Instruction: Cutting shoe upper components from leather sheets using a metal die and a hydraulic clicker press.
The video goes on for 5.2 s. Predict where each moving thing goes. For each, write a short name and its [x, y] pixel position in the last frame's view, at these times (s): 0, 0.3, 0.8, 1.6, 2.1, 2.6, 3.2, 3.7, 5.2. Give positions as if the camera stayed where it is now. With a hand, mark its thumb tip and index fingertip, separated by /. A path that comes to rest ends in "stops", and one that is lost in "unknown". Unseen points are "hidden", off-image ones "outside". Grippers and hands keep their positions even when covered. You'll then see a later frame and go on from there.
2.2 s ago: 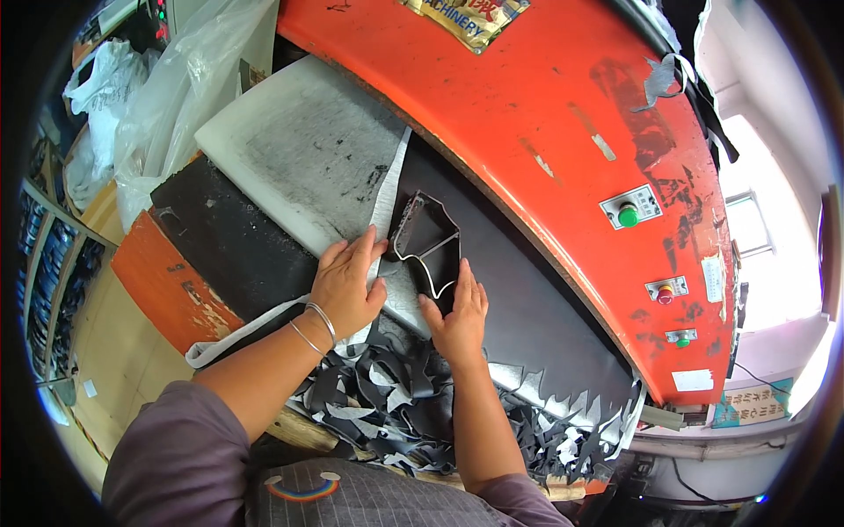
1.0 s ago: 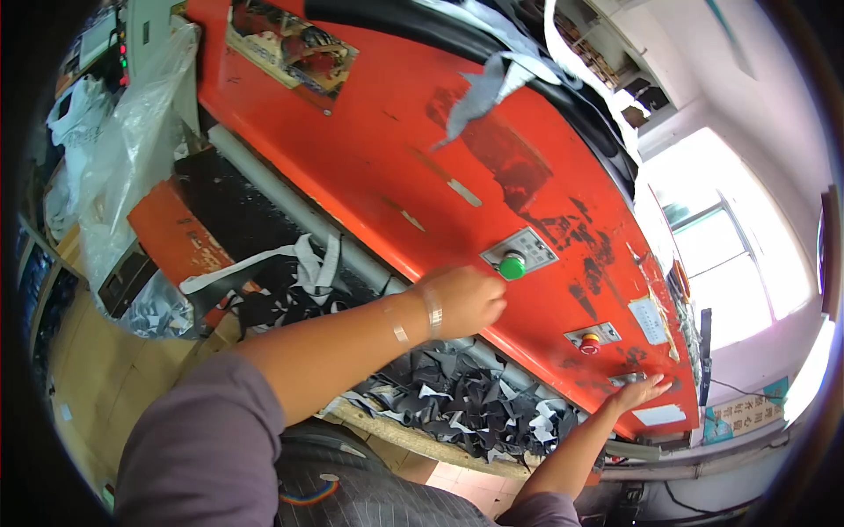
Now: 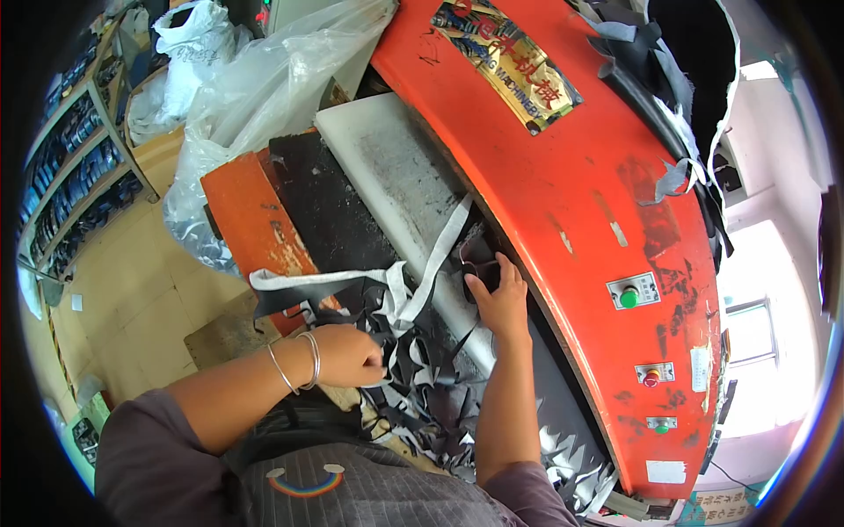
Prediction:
metal cutting die: [477, 257] [484, 237] [504, 287] [508, 275] [508, 270] [511, 272] [524, 283] [565, 309] [565, 309]
grey-backed cut leather piece: hidden hidden [365, 335] [364, 295] stops
left hand: [381, 372]/[365, 369] [422, 260]/[423, 260] [408, 297]/[400, 283] [459, 306]/[474, 287] [457, 318]/[469, 299] [459, 320]/[468, 302] [460, 325]/[479, 295] [574, 301]/[566, 297] [570, 512]/[583, 496]
right hand: [466, 283]/[497, 256] [450, 279]/[480, 263] [462, 326]/[487, 314] [481, 333]/[521, 319] [484, 329]/[523, 318] [483, 330]/[523, 317] [487, 332]/[527, 319] [662, 410]/[666, 407] [464, 429]/[477, 407]

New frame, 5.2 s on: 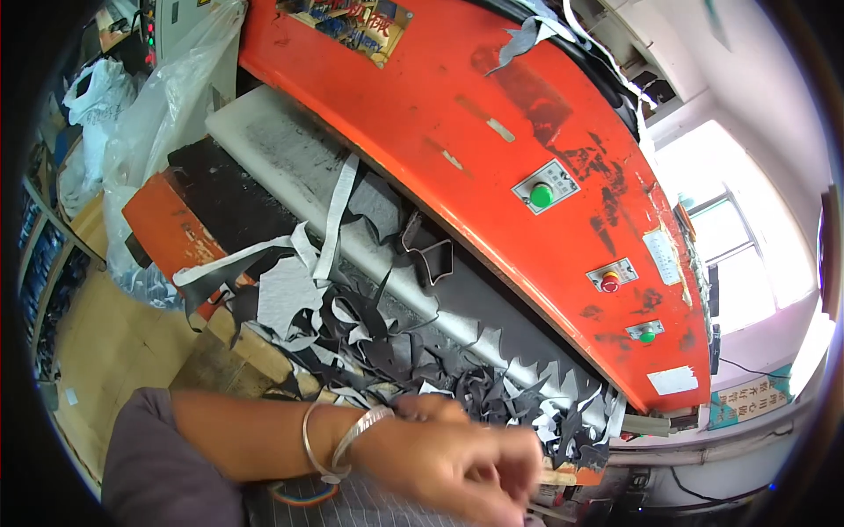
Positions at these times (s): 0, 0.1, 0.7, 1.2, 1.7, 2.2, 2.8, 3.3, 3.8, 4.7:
metal cutting die: [427, 249] [427, 249] [355, 378] [441, 333] [441, 322] [437, 346] [439, 326] [435, 325] stops
grey-backed cut leather piece: hidden hidden [366, 308] [375, 325] [314, 344] [287, 344] stops
left hand: outside/[537, 508] [475, 402]/[479, 400] [350, 335]/[374, 358] [365, 326]/[356, 286] [300, 344]/[294, 315] [357, 375]/[356, 354] [398, 377]/[400, 365] [399, 365]/[403, 355] [396, 364]/[397, 357] [392, 363]/[398, 355]
right hand: [398, 433]/[408, 403] [417, 333]/[434, 301] [345, 410]/[350, 388] [437, 361]/[444, 351] [430, 353]/[438, 340] [442, 321]/[433, 316] [457, 343]/[468, 341] [418, 367]/[455, 344] [408, 366]/[450, 350] [421, 365]/[458, 343]

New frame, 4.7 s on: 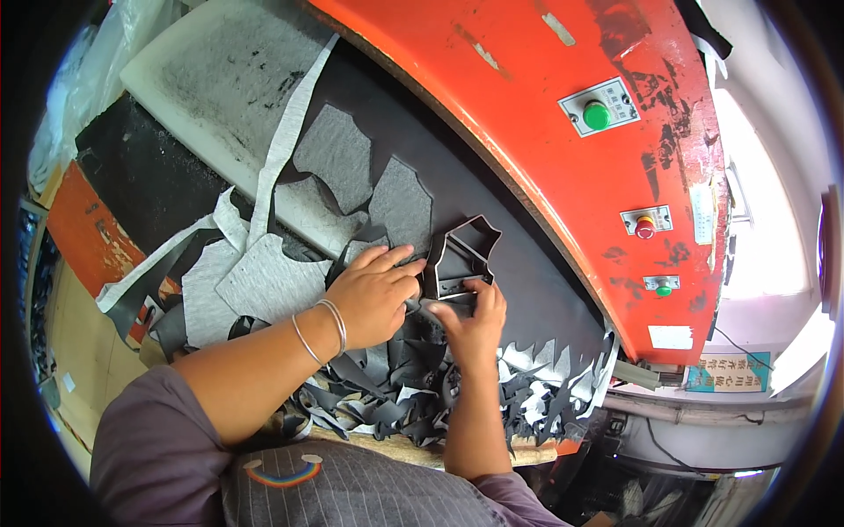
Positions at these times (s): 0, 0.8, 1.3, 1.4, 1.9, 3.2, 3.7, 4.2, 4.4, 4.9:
metal cutting die: [462, 258] [464, 270] [461, 266] [455, 270] [457, 263] [450, 265] [452, 263] [455, 260] [455, 261] [451, 276]
left hand: [400, 307]/[408, 296] [398, 308]/[404, 290] [399, 301]/[409, 284] [397, 302]/[408, 283] [393, 292]/[407, 279] [383, 292]/[390, 284] [384, 299]/[390, 293] [391, 302]/[405, 279] [393, 303]/[406, 280] [399, 312]/[403, 291]
right hand: [433, 307]/[478, 282] [476, 286]/[488, 276] [465, 290]/[487, 285] [461, 297]/[490, 291] [417, 307]/[471, 272] [417, 306]/[465, 271] [420, 304]/[467, 269] [419, 306]/[466, 270] [419, 306]/[466, 270] [438, 328]/[495, 282]

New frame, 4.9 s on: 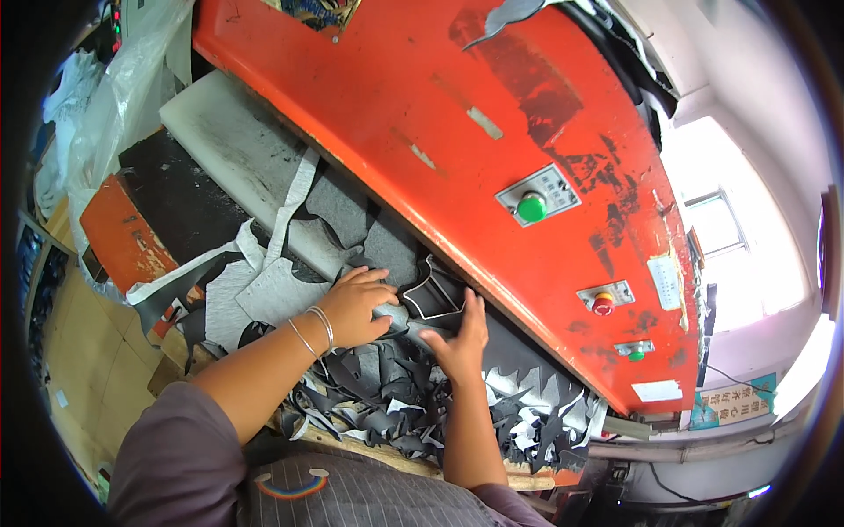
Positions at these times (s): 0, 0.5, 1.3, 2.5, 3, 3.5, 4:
metal cutting die: [433, 292] hidden hidden [428, 392] [507, 331] [493, 310] [482, 307]
left hand: [387, 315]/[391, 300] [534, 322]/[522, 316] [344, 460]/[329, 442] [417, 429]/[431, 351] [378, 357]/[386, 325] [453, 365]/[450, 351] [450, 323]/[449, 313]
right hand: [422, 335]/[470, 298] [675, 395]/[679, 396] [350, 473]/[365, 451] [425, 428]/[421, 384] [487, 364]/[504, 330] [468, 339]/[489, 308] [462, 341]/[504, 307]

